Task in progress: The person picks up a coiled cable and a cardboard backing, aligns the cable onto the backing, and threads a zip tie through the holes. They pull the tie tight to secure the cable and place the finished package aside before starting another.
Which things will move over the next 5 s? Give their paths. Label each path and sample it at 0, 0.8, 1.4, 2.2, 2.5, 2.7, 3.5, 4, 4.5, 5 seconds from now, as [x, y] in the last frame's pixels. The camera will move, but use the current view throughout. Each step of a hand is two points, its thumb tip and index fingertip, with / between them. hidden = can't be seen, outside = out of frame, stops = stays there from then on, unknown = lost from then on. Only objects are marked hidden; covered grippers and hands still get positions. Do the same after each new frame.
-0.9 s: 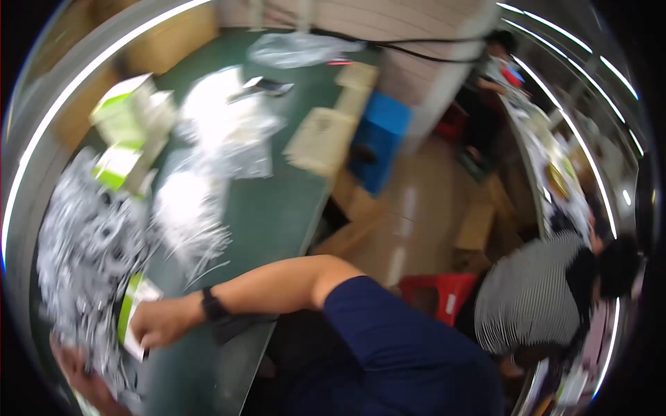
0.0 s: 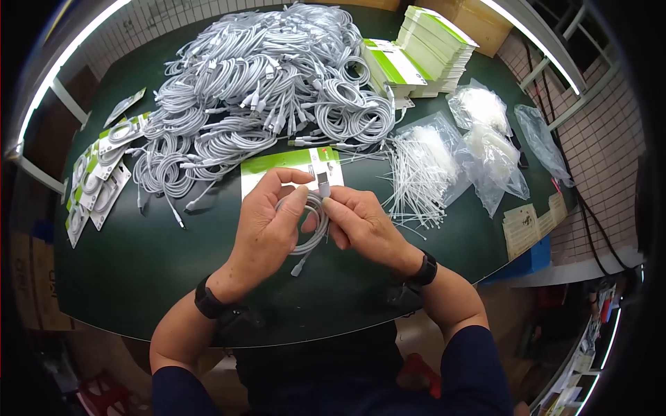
coiled gray USB cable: [304, 224] [316, 188] [311, 188] [308, 213] [308, 215] [310, 217] [308, 186] [310, 192] [309, 196] [313, 210]
left hand: [302, 190]/[309, 184] [293, 181]/[281, 142] [261, 170]/[296, 164] [309, 201]/[312, 188] [306, 215]/[311, 202] [301, 214]/[305, 199] [340, 233]/[344, 183] [325, 232]/[335, 217] [314, 242]/[328, 235] [305, 255]/[325, 249]
right hand: [324, 199]/[309, 215] [346, 174]/[321, 181] [344, 173]/[315, 176] [314, 204]/[319, 226] [316, 215]/[326, 232] [315, 223]/[322, 226] [330, 189]/[323, 210] [329, 200]/[321, 175] [334, 227]/[321, 207] [336, 245]/[329, 228]

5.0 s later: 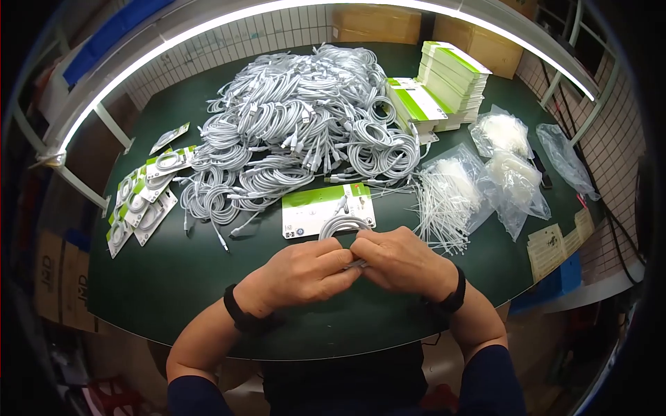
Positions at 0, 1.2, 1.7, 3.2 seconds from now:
coiled gray USB cable: [344, 237] [341, 236] [375, 193] [371, 193]
green and white cardboard backing: [328, 210] [328, 210] [328, 210] [346, 256]
left hand: [337, 276]/[353, 270] [333, 273]/[347, 265] [335, 244]/[339, 229] [315, 268]/[320, 259]
right hand: [364, 268]/[358, 253] [360, 267]/[358, 255] [384, 225]/[385, 217] [376, 227]/[380, 217]

